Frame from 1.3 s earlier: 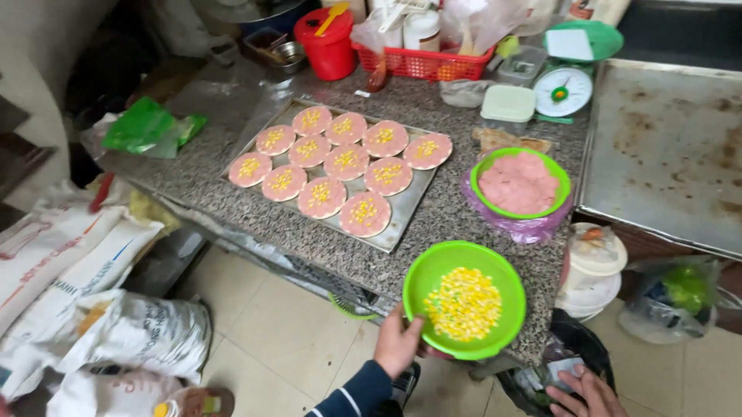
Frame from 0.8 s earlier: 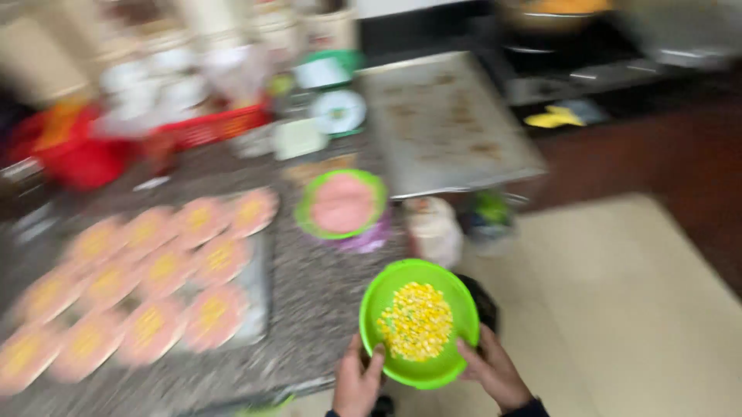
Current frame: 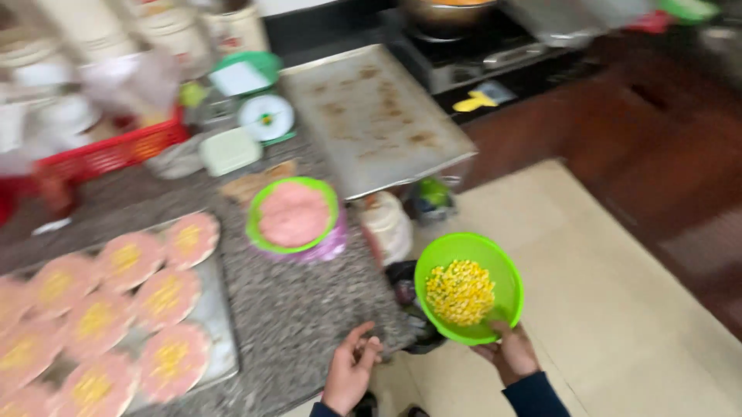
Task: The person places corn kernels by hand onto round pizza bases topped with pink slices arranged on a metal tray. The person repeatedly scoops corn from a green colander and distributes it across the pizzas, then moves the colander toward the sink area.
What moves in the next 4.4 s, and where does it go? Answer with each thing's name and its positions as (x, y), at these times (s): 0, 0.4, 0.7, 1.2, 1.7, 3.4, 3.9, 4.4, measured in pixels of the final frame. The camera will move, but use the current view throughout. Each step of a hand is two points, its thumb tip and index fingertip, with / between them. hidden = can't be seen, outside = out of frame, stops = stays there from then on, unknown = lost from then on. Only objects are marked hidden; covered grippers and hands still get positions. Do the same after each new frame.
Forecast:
green colander with corn kernels: (468, 288) (433, 254) (478, 261) (654, 326) outside outside outside hidden
left hand: (375, 340)/(375, 325) (302, 373)/(302, 360) (324, 358)/(326, 345) (427, 327)/(429, 324) unknown
right hand: (489, 323)/(491, 306) (449, 287)/(449, 281) (495, 296)/(514, 281) (654, 365)/(668, 371) outside outside outside outside

